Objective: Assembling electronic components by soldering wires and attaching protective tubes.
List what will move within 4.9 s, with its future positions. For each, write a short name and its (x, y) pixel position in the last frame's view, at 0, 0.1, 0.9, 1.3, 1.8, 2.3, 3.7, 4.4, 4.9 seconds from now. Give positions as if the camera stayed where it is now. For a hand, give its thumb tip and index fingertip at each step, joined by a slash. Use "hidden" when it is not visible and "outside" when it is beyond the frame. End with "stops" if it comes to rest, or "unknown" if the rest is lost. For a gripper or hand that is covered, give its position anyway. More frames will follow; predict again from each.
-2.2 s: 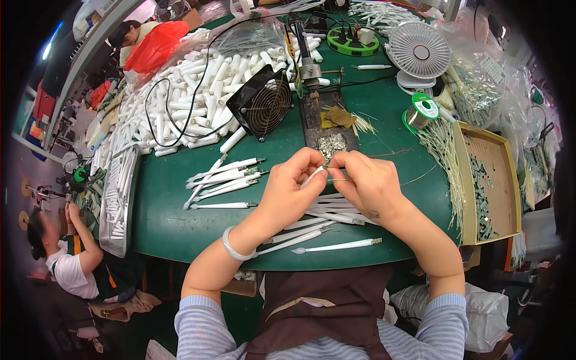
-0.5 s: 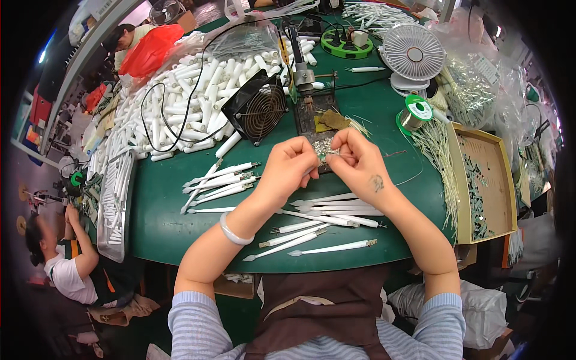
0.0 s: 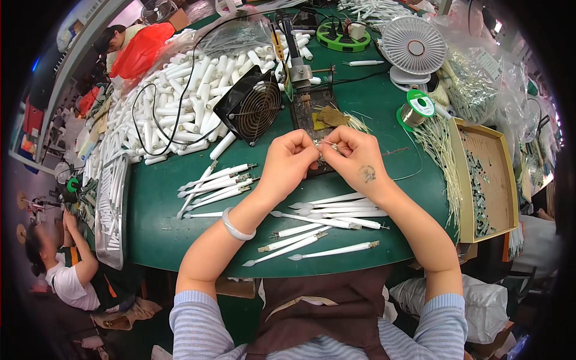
white LED taper candle with circuit board: (297, 165) (298, 164) (297, 161) (299, 158) (299, 160) (297, 157) (264, 184) (216, 179) (216, 179)
white LED taper candle with circuit board: (288, 249) (288, 249) (288, 249) (288, 249) (288, 249) (288, 249) (288, 249) (298, 245) (295, 212)
thin silver solder wire: (415, 174) (415, 174) (414, 172) (412, 172) (411, 172) (411, 173) (421, 181) (421, 187) (421, 187)
left hand: (317, 152)/(314, 156) (317, 151)/(316, 155) (311, 141)/(307, 145) (310, 139)/(307, 143) (310, 142)/(307, 146) (308, 138)/(306, 143) (285, 170)/(283, 170) (307, 248)/(306, 240) (318, 196)/(322, 190)
right hand: (324, 147)/(330, 147) (324, 147)/(331, 148) (329, 142)/(333, 141) (326, 144)/(332, 142) (328, 144)/(333, 143) (324, 144)/(328, 142) (336, 227)/(331, 195) (351, 247)/(353, 232) (350, 240)/(354, 230)

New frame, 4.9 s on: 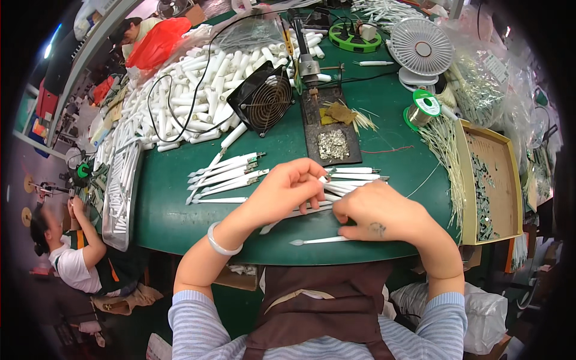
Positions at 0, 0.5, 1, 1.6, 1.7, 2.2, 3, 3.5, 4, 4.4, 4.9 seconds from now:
white LED taper candle with circuit board: (299, 200) (305, 187) (304, 186) (304, 186) (304, 186) (304, 188) (301, 184) (301, 177) (305, 160) (304, 155) (302, 153)
thin silver solder wire: (423, 183) (425, 169) (421, 172) (423, 169) (422, 168) (419, 172) (418, 172) (416, 174) (417, 169) (414, 167) (410, 166)
left hand: (322, 185)/(326, 179) (326, 164)/(332, 165) (321, 158)/(328, 158) (320, 157)/(327, 155) (321, 158)/(327, 156) (321, 160)/(327, 161) (322, 160)/(324, 165) (320, 156)/(325, 161) (319, 142)/(322, 149) (317, 135)/(321, 140) (319, 132)/(321, 136)
right hand: (351, 231)/(355, 221) (348, 164)/(342, 153) (347, 164)/(336, 147) (345, 164)/(334, 150) (345, 167)/(332, 152) (342, 171)/(330, 153) (336, 166)/(338, 158) (335, 159)/(341, 155) (340, 141)/(344, 141) (334, 139)/(335, 137) (335, 136)/(336, 134)

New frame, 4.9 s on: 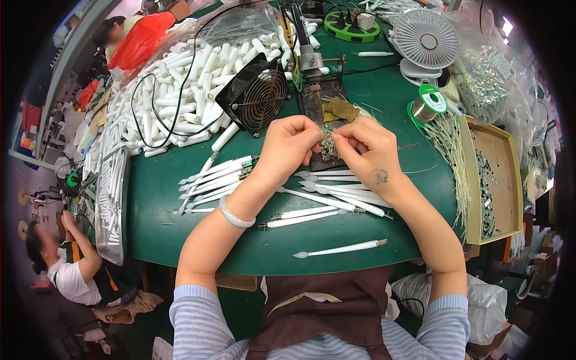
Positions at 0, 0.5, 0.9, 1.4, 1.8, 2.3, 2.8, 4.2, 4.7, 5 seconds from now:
white LED taper candle with circuit board: (301, 156) (303, 154) (303, 153) (302, 152) (295, 155) (259, 183) (223, 170) stops
white LED taper candle with circuit board: (306, 211) (306, 211) (306, 211) (306, 211) (306, 211) (306, 211) (306, 214) (342, 223) (315, 187) (312, 183)
white LED taper candle with circuit board: (301, 219) (301, 219) (301, 219) (301, 219) (301, 219) (301, 219) (302, 224) hidden (318, 238) (318, 238)
thin silver solder wire: (420, 170) (420, 170) (419, 170) (418, 169) (420, 172) (432, 177) (424, 181) (436, 180) (438, 175) (433, 177)
left hand: (319, 132)/(322, 136) (315, 135)/(320, 140) (314, 132)/(319, 137) (314, 133)/(319, 138) (307, 134)/(312, 139) (284, 162)/(286, 166) (240, 182)/(242, 170) (337, 231)/(332, 220) (318, 181)/(328, 187) (330, 162)/(334, 168)
right hand: (339, 137)/(340, 136) (336, 141)/(337, 139) (336, 138)/(338, 137) (336, 138)/(338, 136) (341, 139)/(344, 139) (347, 186)/(348, 178) (337, 217)/(338, 203) (359, 143)/(360, 143) (361, 148)/(353, 142) (349, 157)/(347, 157)

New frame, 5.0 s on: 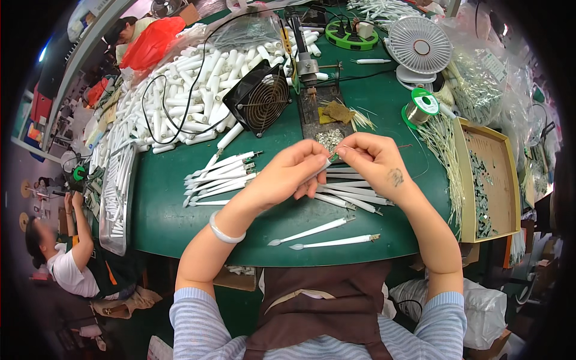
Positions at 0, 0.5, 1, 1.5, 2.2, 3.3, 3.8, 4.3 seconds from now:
white LED taper candle with circuit board: (308, 178) (304, 179) (303, 178) (302, 178) (301, 182) (302, 184) (299, 180) (301, 164)
left hand: (324, 158)/(328, 165) (321, 149)/(322, 155) (319, 151)/(320, 158) (315, 148)/(317, 155) (322, 160)/(324, 158) (319, 152)/(319, 159) (318, 158)/(318, 161) (318, 142)/(318, 146)
right hand: (342, 153)/(340, 154) (341, 157)/(334, 147) (337, 165)/(325, 148) (338, 163)/(331, 150) (335, 162)/(336, 156) (333, 158)/(338, 151) (331, 159)/(335, 154) (337, 142)/(340, 140)

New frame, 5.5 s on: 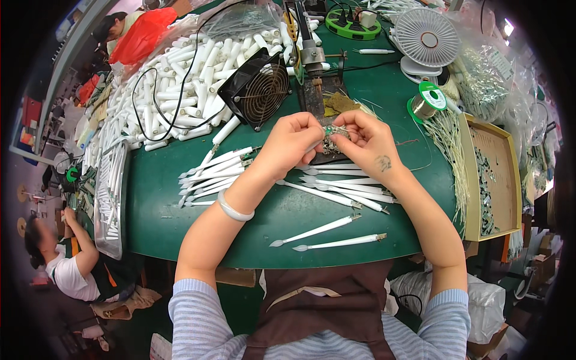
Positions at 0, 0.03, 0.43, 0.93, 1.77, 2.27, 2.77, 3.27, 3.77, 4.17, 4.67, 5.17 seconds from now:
white LED taper candle with circuit board: (303, 154) (304, 154) (306, 154) (303, 152) (301, 148) (290, 156) (288, 178) (287, 185) (288, 192) (291, 175) (297, 159) (299, 158)
left hand: (321, 133)/(321, 136) (321, 133)/(321, 136) (323, 134)/(322, 137) (323, 132)/(319, 134) (322, 125)/(319, 127) (313, 127)/(308, 130) (310, 154)/(305, 155) (307, 155)/(304, 159) (298, 152)/(301, 159) (314, 147)/(305, 149) (320, 133)/(312, 135) (320, 128)/(313, 132)
right hand: (338, 134)/(339, 126) (337, 135)/(338, 127) (334, 136)/(336, 131) (338, 133)/(341, 131) (336, 131)/(337, 127) (344, 128)/(346, 126) (350, 135)/(352, 134) (347, 143)/(349, 140) unknown

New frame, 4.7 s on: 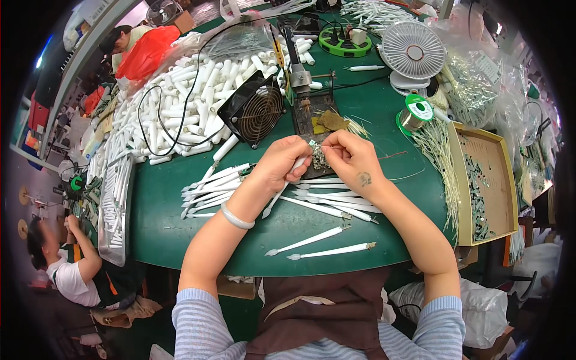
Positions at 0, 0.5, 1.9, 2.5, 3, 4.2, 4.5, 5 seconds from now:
white LED taper candle with circuit board: (290, 175) (291, 174) (276, 202) (277, 215) (267, 223) (306, 222) stops
left hand: (310, 150)/(303, 152) (310, 146)/(304, 149) (294, 181)/(289, 181) (284, 182)/(285, 189) (269, 195)/(280, 195) (311, 206)/(305, 194) stops
right hand: (327, 149)/(328, 147) (324, 148)/(325, 145) (335, 153)/(336, 150) (335, 155)/(336, 151) (334, 161)/(335, 157) (328, 194)/(329, 189) stops

